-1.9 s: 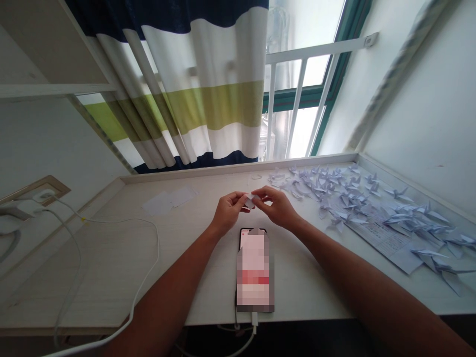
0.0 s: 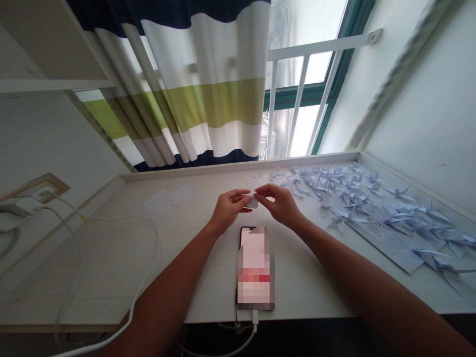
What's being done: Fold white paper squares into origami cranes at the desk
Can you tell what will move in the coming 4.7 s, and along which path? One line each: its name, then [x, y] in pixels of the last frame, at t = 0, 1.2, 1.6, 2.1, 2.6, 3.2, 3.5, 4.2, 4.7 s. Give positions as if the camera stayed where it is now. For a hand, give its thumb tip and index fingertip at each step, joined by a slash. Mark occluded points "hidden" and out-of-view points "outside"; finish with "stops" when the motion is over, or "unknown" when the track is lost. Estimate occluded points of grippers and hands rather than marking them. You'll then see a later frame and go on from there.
left hand: [253, 196]/[252, 192] [254, 196]/[252, 200] [254, 197]/[254, 197] [248, 198]/[246, 194] [249, 194]/[249, 194] [254, 200]/[253, 198] [255, 198]/[253, 198] [249, 207]/[252, 205] [248, 215]/[257, 211]
right hand: [254, 195]/[254, 193] [253, 199]/[252, 199] [253, 198]/[252, 198] [253, 203]/[249, 198] [253, 206]/[249, 207] [253, 198]/[255, 202] [253, 200]/[254, 200] [257, 204]/[258, 210] [260, 202]/[255, 204]

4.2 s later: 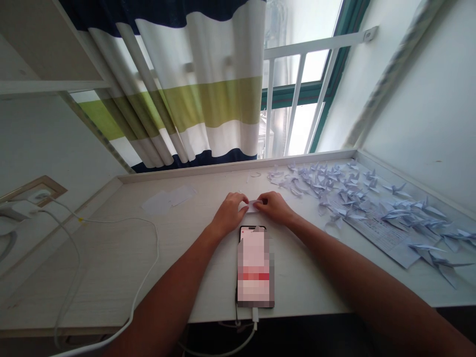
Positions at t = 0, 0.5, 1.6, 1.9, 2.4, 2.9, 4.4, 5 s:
left hand: [248, 206]/[251, 204] [247, 214]/[256, 210] [251, 210]/[256, 209] [251, 211]/[256, 205] [252, 211]/[256, 207] [252, 211]/[257, 209] [258, 208]/[258, 205] [256, 200]/[258, 203]
right hand: [256, 203]/[257, 209] [259, 201]/[254, 203] [262, 205]/[256, 206] [262, 207]/[256, 207] [260, 208]/[259, 210] [259, 207]/[260, 209] [254, 198]/[253, 202] [251, 198]/[251, 201]

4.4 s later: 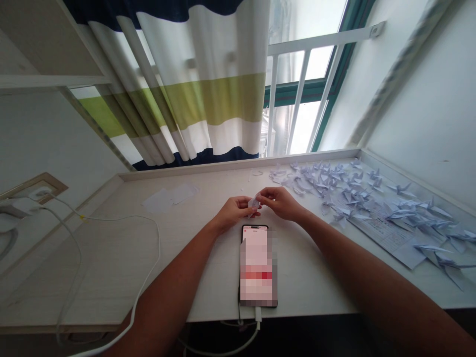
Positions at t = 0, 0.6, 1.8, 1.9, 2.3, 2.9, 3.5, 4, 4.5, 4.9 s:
small folded white paper: [254, 203] [252, 208] [255, 208] [254, 208] [255, 207] [255, 208] [260, 200] [252, 197] [253, 191] [250, 193]
left hand: [261, 208]/[260, 204] [258, 199]/[260, 202] [259, 200]/[262, 205] [261, 201]/[262, 204] [261, 205]/[261, 206] [263, 205]/[263, 205] [267, 208]/[266, 205] [256, 197]/[257, 194] [257, 196]/[255, 195] [252, 190]/[256, 193]
right hand: [256, 198]/[255, 201] [253, 197]/[253, 200] [257, 195]/[257, 201] [257, 194]/[258, 201] [260, 196]/[258, 202] [257, 195]/[257, 201] [258, 186]/[259, 195] [254, 190]/[253, 184] [259, 191]/[257, 182] [255, 196]/[250, 196]

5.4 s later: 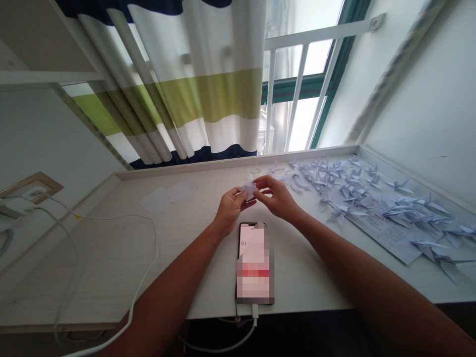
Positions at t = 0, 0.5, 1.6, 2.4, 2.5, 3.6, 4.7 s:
left hand: [252, 189]/[252, 189] [252, 191]/[247, 185] [253, 193]/[247, 191] [250, 191]/[245, 187] [250, 192]/[246, 186] [252, 197]/[253, 185] [256, 198]/[248, 187]
right hand: [253, 191]/[254, 184] [251, 190]/[252, 186] [251, 193]/[259, 189] [251, 197]/[250, 193] [251, 196]/[251, 193] [254, 195]/[252, 199] [254, 190]/[252, 191]

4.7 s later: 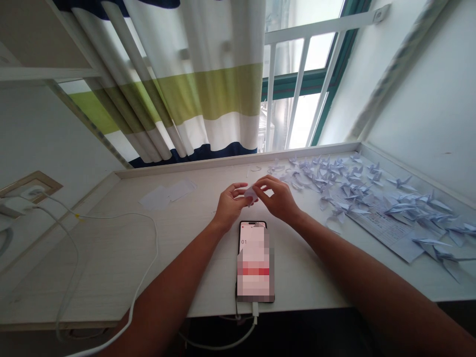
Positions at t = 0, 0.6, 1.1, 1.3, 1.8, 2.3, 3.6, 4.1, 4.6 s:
small folded white paper: [251, 193] [252, 202] [252, 203] [250, 203] [255, 202] [256, 204] [254, 201] [251, 193] [252, 198]
left hand: [257, 196]/[248, 185] [255, 201]/[253, 201] [249, 203]/[250, 200] [252, 204]/[256, 202] [253, 208]/[256, 208] [253, 208]/[259, 208] [248, 206]/[251, 207] [252, 200]/[248, 195] [255, 193]/[256, 195]
right hand: [254, 188]/[252, 189] [254, 199]/[257, 203] [256, 201]/[258, 203] [254, 200]/[258, 204] [260, 197]/[254, 198] [261, 204]/[257, 203] [262, 197]/[260, 198] [256, 193]/[254, 195] [252, 193]/[255, 198]

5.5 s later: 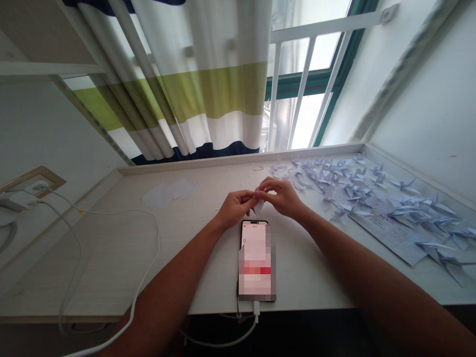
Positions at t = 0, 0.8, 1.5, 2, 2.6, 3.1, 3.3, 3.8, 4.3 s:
small folded white paper: [257, 205] [255, 203] [257, 205] [257, 202] [252, 192] [257, 196] [258, 194] [255, 192] [250, 201]
left hand: [262, 198]/[262, 197] [258, 192]/[261, 199] [264, 201]/[263, 200] [265, 199]/[262, 199] [261, 190]/[261, 199] [264, 199]/[263, 204] [262, 199]/[262, 205] [256, 194]/[256, 202] [238, 200]/[251, 197]
right hand: [254, 192]/[257, 194] [257, 192]/[254, 194] [256, 193]/[257, 195] [257, 188]/[260, 194] [255, 186]/[255, 195] [259, 184]/[262, 190] [260, 181]/[265, 189] [259, 187]/[257, 185] [260, 204]/[257, 205]

